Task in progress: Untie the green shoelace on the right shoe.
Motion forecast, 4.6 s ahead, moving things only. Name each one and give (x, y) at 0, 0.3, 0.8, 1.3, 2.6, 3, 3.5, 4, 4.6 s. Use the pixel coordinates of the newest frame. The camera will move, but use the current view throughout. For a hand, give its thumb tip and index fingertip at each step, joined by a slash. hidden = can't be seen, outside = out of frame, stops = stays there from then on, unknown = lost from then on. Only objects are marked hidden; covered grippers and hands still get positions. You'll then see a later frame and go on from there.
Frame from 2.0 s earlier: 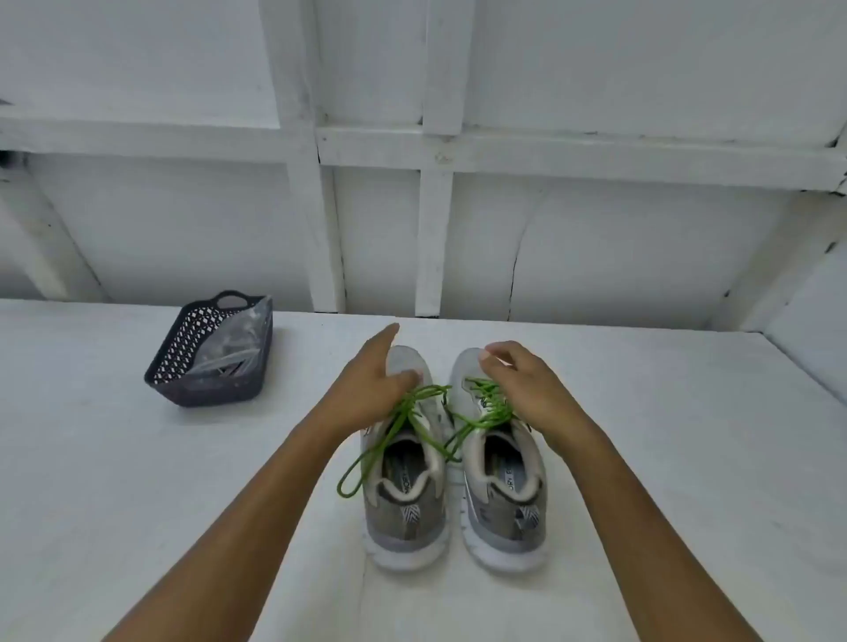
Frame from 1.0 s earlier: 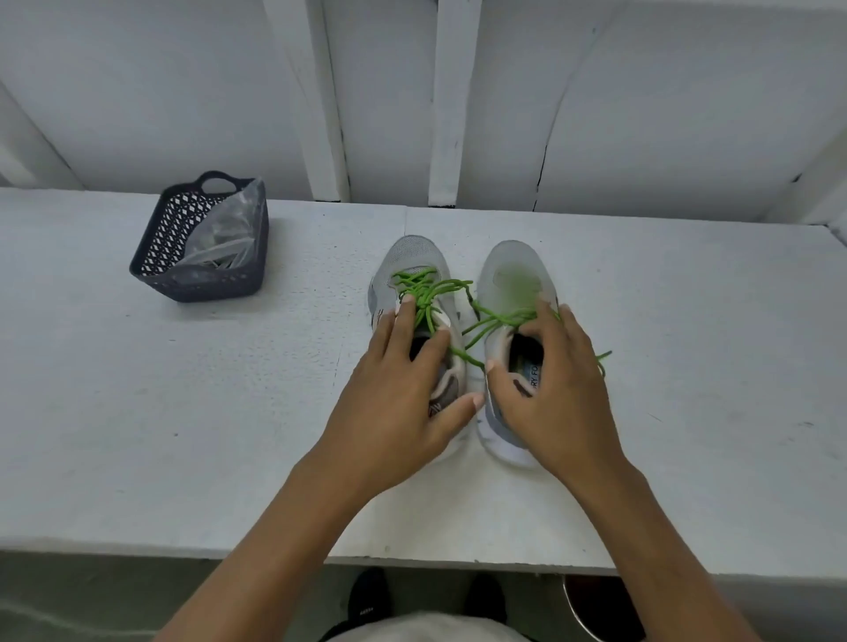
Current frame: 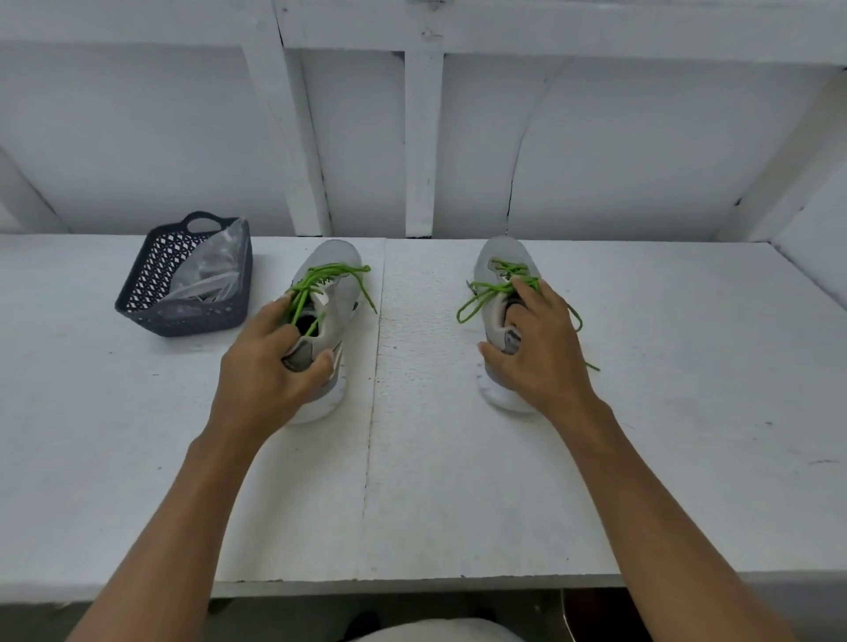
green shoelace: (503, 287) (503, 287) (510, 284) (520, 284) (532, 275) (521, 283) stops
left hand: (333, 357)/(300, 368) (322, 347)/(301, 337) (386, 306)/(379, 254) (468, 307)/(484, 275) (484, 224)/(481, 252) (504, 272)/(492, 278) (481, 277)/(478, 286) (437, 230)/(446, 236) (490, 281)/(483, 287)
right hand: (482, 354)/(503, 335) (483, 349)/(506, 329) (536, 298)/(531, 296) (569, 326)/(571, 313) (598, 246)/(587, 255) (550, 287)/(550, 293) (577, 270)/(578, 268) (600, 279)/(600, 272) (548, 268)/(553, 277)

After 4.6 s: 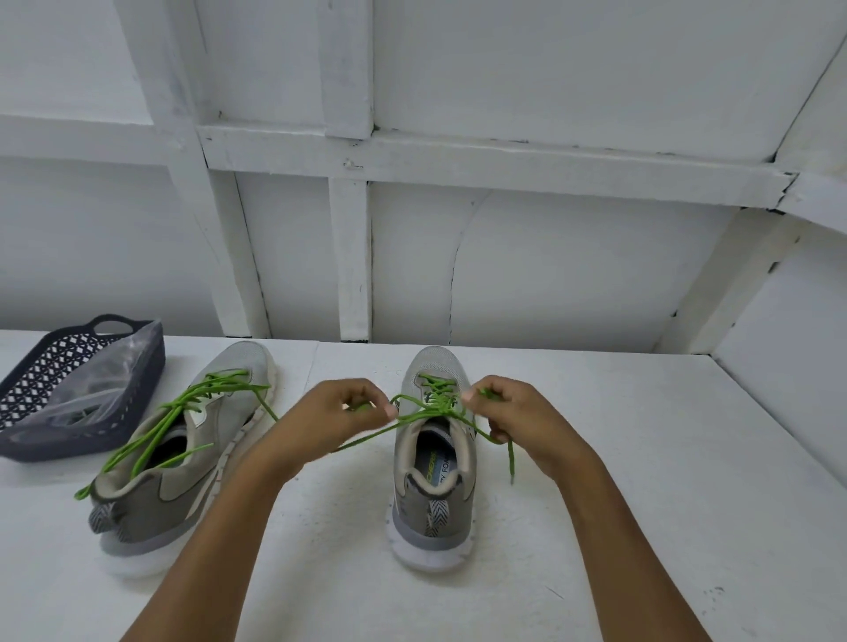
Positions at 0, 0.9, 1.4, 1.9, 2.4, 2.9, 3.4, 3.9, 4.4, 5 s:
left hand: (397, 410)/(389, 416) (343, 358)/(347, 375) (358, 360)/(354, 369) (432, 419)/(437, 401) (425, 420)/(426, 409) (418, 421)/(404, 417) (344, 341)/(345, 348) (276, 328)/(278, 343) (408, 456)/(395, 447) (355, 391)/(352, 406)
right hand: (462, 395)/(467, 405) (511, 382)/(506, 389) (527, 384)/(517, 392) (434, 412)/(433, 398) (458, 407)/(458, 405) (460, 409)/(465, 410) (502, 385)/(500, 365) (547, 373)/(541, 388) (441, 449)/(464, 437) (508, 395)/(518, 399)

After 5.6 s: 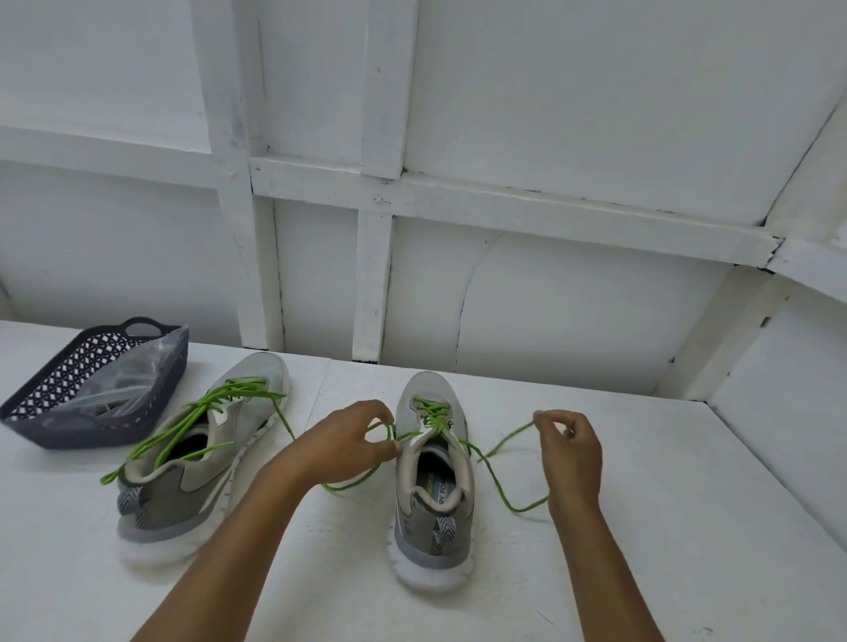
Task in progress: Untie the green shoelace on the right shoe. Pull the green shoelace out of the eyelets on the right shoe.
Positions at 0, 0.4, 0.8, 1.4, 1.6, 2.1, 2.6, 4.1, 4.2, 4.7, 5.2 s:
gray sneaker: (433, 479) (434, 481) (445, 490) (483, 557) (483, 569) stops
green shoelace: (434, 421) (443, 426) (443, 426) (443, 426) (443, 426) (491, 495) (480, 493) (488, 482) (488, 481) (500, 506) (490, 492)
left hand: (401, 436)/(396, 416) (433, 449)/(408, 432) (430, 454)/(436, 385) (458, 519)/(462, 450) (462, 539)/(461, 472) (467, 532)/(449, 500) (461, 529)/(436, 533) (461, 527)/(437, 529) (458, 526)/(437, 531) (453, 527)/(432, 533) (457, 532)/(437, 533)
right hand: (537, 413)/(541, 416) (439, 444)/(463, 438) (473, 462)/(479, 416) (517, 529)/(497, 485) (511, 549)/(484, 498) (507, 493)/(515, 501) (486, 513)/(495, 512) (468, 529)/(477, 523) (471, 527)/(478, 518) (547, 446)/(559, 460) (487, 510)/(499, 512)

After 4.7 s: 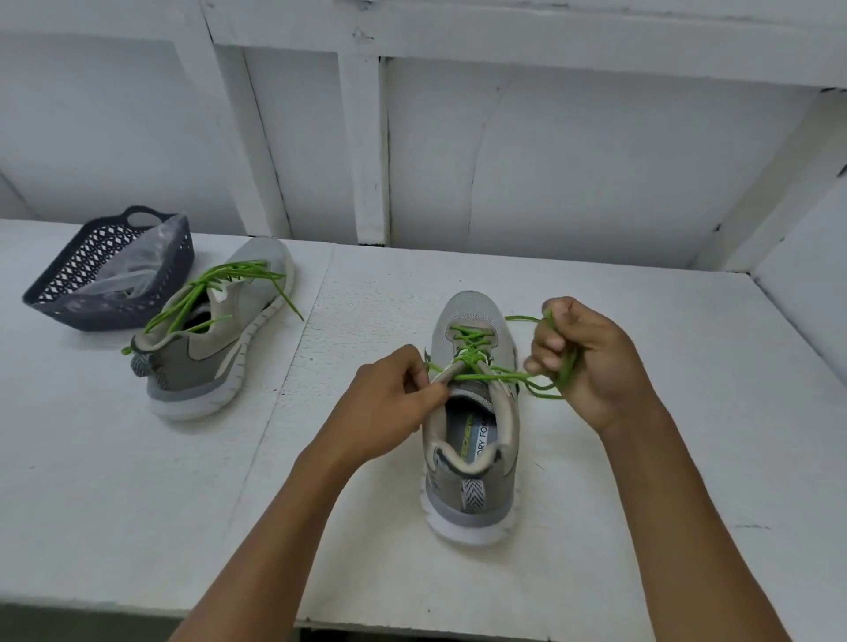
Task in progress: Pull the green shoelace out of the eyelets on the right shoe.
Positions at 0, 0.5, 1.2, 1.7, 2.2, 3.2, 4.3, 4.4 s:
gray sneaker: (471, 418) (472, 419) (463, 415) (474, 425) (479, 396) (485, 398) stops
green shoelace: (490, 367) (481, 353) (492, 357) (481, 363) (482, 325) (477, 330) (481, 340) (481, 342)
left hand: (445, 387)/(425, 393) (449, 391)/(430, 392) (432, 362)/(407, 382) (478, 381)/(481, 356) (450, 305)/(443, 313) (453, 318)/(458, 310) (502, 347)/(500, 344) (499, 357)/(500, 353)
right hand: (546, 310)/(555, 322) (480, 373)/(490, 372) (547, 321)/(555, 331) (488, 385)/(511, 389) (505, 343)/(513, 339) (512, 355)/(517, 358) stops

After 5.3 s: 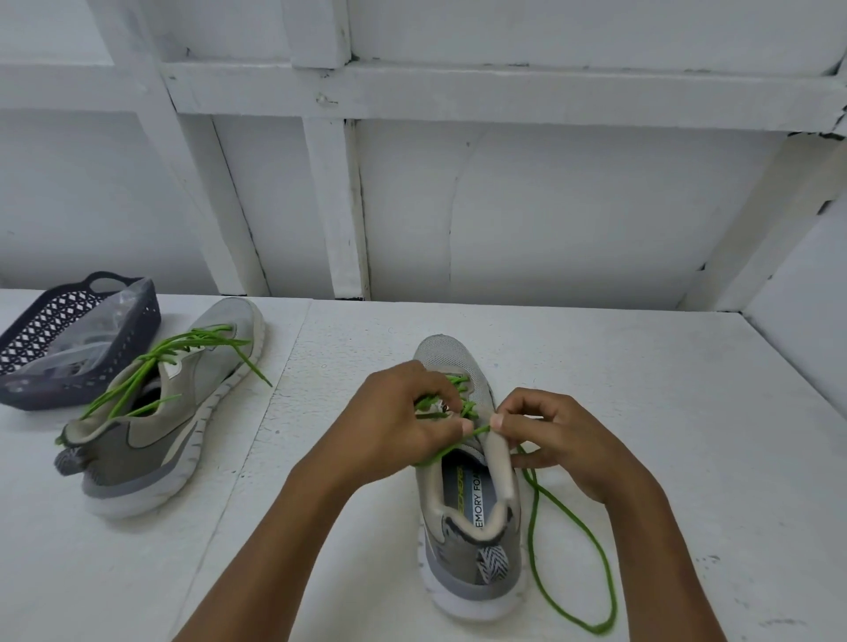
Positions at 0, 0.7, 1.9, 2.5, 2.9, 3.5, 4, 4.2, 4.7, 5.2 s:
gray sneaker: (467, 477) (465, 478) (453, 476) stops
green shoelace: (461, 410) (452, 400) (453, 400) (454, 400) (445, 397) (451, 394) (456, 400) (453, 396) (452, 401) (465, 393)
left hand: (472, 421)/(463, 411) (423, 378)/(428, 399) (417, 405)/(383, 441) (418, 403)/(392, 440) (414, 405)/(387, 438) (409, 411)/(391, 440) (414, 405)/(390, 438) (415, 406)/(392, 440) (414, 406)/(391, 441) (408, 408)/(389, 443)
right hand: (488, 420)/(498, 434) (487, 420)/(498, 435) (493, 414)/(518, 441) (484, 414)/(478, 399) (467, 373)/(455, 390) (433, 411)/(437, 418) (477, 367)/(472, 381) (431, 409)/(434, 412) (466, 348)/(480, 368) (461, 340)/(472, 362)

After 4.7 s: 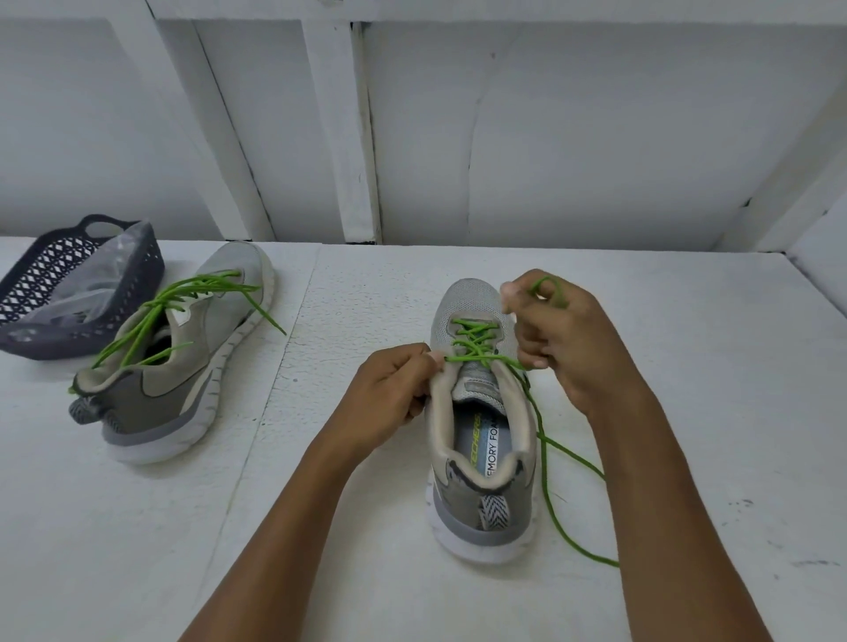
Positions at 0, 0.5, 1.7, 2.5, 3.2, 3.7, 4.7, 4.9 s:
green shoelace: (483, 347) (498, 337) (540, 422) (501, 354) (479, 335) (499, 363) (495, 350) (481, 340)
left hand: (439, 352)/(416, 388) (432, 355)/(414, 390) (498, 366)/(497, 354) (491, 355)/(502, 332) (435, 269)/(444, 280) (502, 374)/(499, 359) (482, 336)/(485, 338) (428, 293)/(440, 302)
right hand: (497, 289)/(513, 311) (492, 280)/(505, 304) (503, 353)/(503, 362) (516, 349)/(520, 361) (517, 350)/(519, 362) (516, 349)/(519, 363) (506, 347)/(520, 357) (506, 347)/(522, 357)

